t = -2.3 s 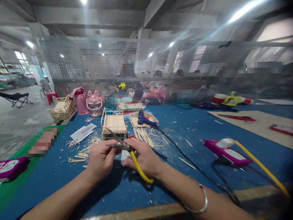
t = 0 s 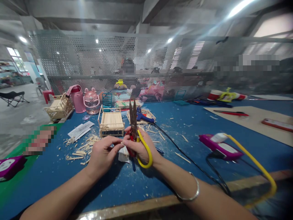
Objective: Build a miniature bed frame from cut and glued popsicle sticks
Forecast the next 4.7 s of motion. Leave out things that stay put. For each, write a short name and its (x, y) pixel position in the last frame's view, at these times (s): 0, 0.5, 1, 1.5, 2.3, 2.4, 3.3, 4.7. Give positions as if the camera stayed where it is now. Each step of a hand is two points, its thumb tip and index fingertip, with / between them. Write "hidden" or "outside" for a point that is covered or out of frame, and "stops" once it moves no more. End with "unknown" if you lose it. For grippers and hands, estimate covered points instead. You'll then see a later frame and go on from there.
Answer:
scissors with red and yellow handles: (135, 133) (135, 132) (134, 132) (134, 134) (136, 133) (137, 132) (125, 145) (126, 146)
small popsicle stick piece: (122, 142) (123, 142) (121, 139) (122, 141) (123, 143) (123, 140) (114, 141) hidden
left hand: (122, 144)/(124, 143) (122, 143)/(126, 141) (121, 141)/(122, 142) (123, 146)/(125, 139) (123, 145)/(127, 145) (121, 143)/(124, 144) (110, 141)/(115, 139) (113, 142)/(117, 141)
right hand: (122, 141)/(126, 131) (124, 140)/(125, 132) (123, 140)/(125, 133) (121, 142)/(124, 133) (122, 140)/(127, 132) (124, 137)/(127, 132) (115, 163)/(118, 136) (114, 168)/(118, 141)

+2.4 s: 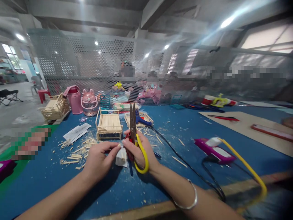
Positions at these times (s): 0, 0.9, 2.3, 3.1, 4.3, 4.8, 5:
scissors with red and yellow handles: (135, 135) (123, 148) (124, 149) (133, 137) (133, 137) (125, 146) (124, 146)
small popsicle stick piece: (120, 144) (111, 144) hidden (120, 145) (118, 141) (116, 138) (115, 141)
left hand: (119, 146)/(122, 147) (107, 144)/(112, 142) (110, 145)/(115, 144) (118, 147)/(121, 146) (115, 143)/(118, 143) (114, 139)/(117, 140) (114, 139)/(119, 141)
right hand: (121, 140)/(125, 135) (112, 168)/(115, 139) (111, 173)/(116, 144) (120, 145)/(122, 135) (121, 144)/(123, 136) (114, 158)/(114, 142) (114, 160)/(115, 140)

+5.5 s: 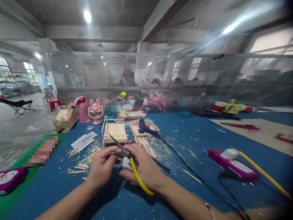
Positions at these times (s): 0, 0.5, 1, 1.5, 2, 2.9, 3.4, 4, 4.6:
scissors with red and yellow handles: (130, 156) (129, 157) (129, 157) (129, 158) (130, 159) (133, 152) (137, 146) stops
small popsicle stick piece: (119, 153) (118, 154) (118, 153) (118, 154) (118, 154) (122, 153) (124, 154) stops
left hand: (119, 151)/(125, 151) (118, 151)/(123, 151) (118, 152)/(124, 150) (117, 156)/(123, 157) (117, 154)/(124, 153) (121, 154)/(124, 156) (124, 155)/(126, 154) (124, 157)/(126, 159) (125, 159)/(129, 157)
right hand: (120, 174)/(122, 149) (120, 175)/(122, 149) (120, 178)/(121, 149) (119, 182)/(120, 151) (118, 188)/(120, 153) (123, 157)/(125, 153) (125, 153)/(127, 144) stops

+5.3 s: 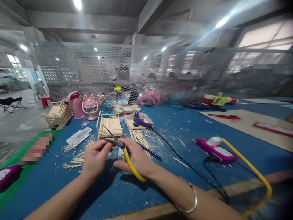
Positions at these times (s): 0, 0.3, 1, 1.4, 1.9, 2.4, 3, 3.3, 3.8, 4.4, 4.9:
scissors with red and yellow handles: (124, 148) (124, 149) (124, 149) (125, 149) (125, 150) (125, 151) (125, 150) (125, 151) (126, 153) (129, 143) (132, 138)
small popsicle stick piece: (114, 142) (115, 143) (114, 145) (114, 147) (114, 147) (114, 148) (113, 145) (114, 147) (115, 147) (116, 142) (121, 147)
left hand: (113, 142)/(115, 140) (114, 144)/(117, 142) (114, 148)/(118, 151) (113, 148)/(116, 153) (114, 148)/(117, 155) (114, 146)/(117, 153) (113, 144)/(115, 149) (114, 145)/(115, 154) (114, 146)/(115, 155) (116, 143)/(116, 147) (121, 149)/(123, 149)
right hand: (113, 167)/(115, 142) (113, 166)/(115, 143) (114, 175)/(116, 142) (114, 175)/(116, 143) (116, 178)/(116, 143) (116, 178)/(116, 147) (115, 175)/(117, 145) (117, 179)/(116, 145) (116, 178)/(117, 149) (119, 149)/(122, 143) (120, 145)/(122, 136)

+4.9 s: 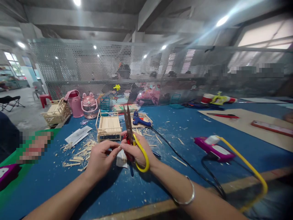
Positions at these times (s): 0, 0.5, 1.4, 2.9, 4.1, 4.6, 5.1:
scissors with red and yellow handles: (131, 136) (131, 136) (147, 141) stops
left hand: (120, 147)/(122, 148) (118, 147)/(121, 147) (116, 147)/(118, 150) (118, 158)/(119, 159) stops
right hand: (119, 144)/(121, 135) (121, 142)/(122, 135) (126, 149)/(121, 147) (121, 147)/(122, 150) stops

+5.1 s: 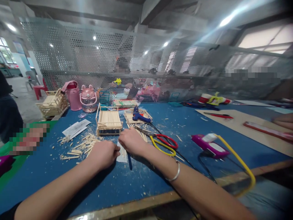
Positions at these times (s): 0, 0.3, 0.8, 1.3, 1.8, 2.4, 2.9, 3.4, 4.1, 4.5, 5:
left hand: (118, 152)/(118, 154) (118, 152)/(119, 152) (120, 153)/(119, 153) (110, 146)/(113, 145) (111, 146)/(108, 152) (114, 149)/(113, 148) (118, 156)/(118, 151) (117, 156)/(117, 149) (117, 155)/(116, 152) (117, 155)/(117, 151) (117, 156)/(117, 150)
right hand: (122, 142)/(123, 145) (122, 138)/(121, 141) (136, 139)/(135, 141) (130, 155)/(131, 156) (128, 153)/(129, 155) (125, 147)/(123, 149) (119, 151)/(120, 152) (118, 152)/(120, 154) (118, 150)/(120, 153) stops

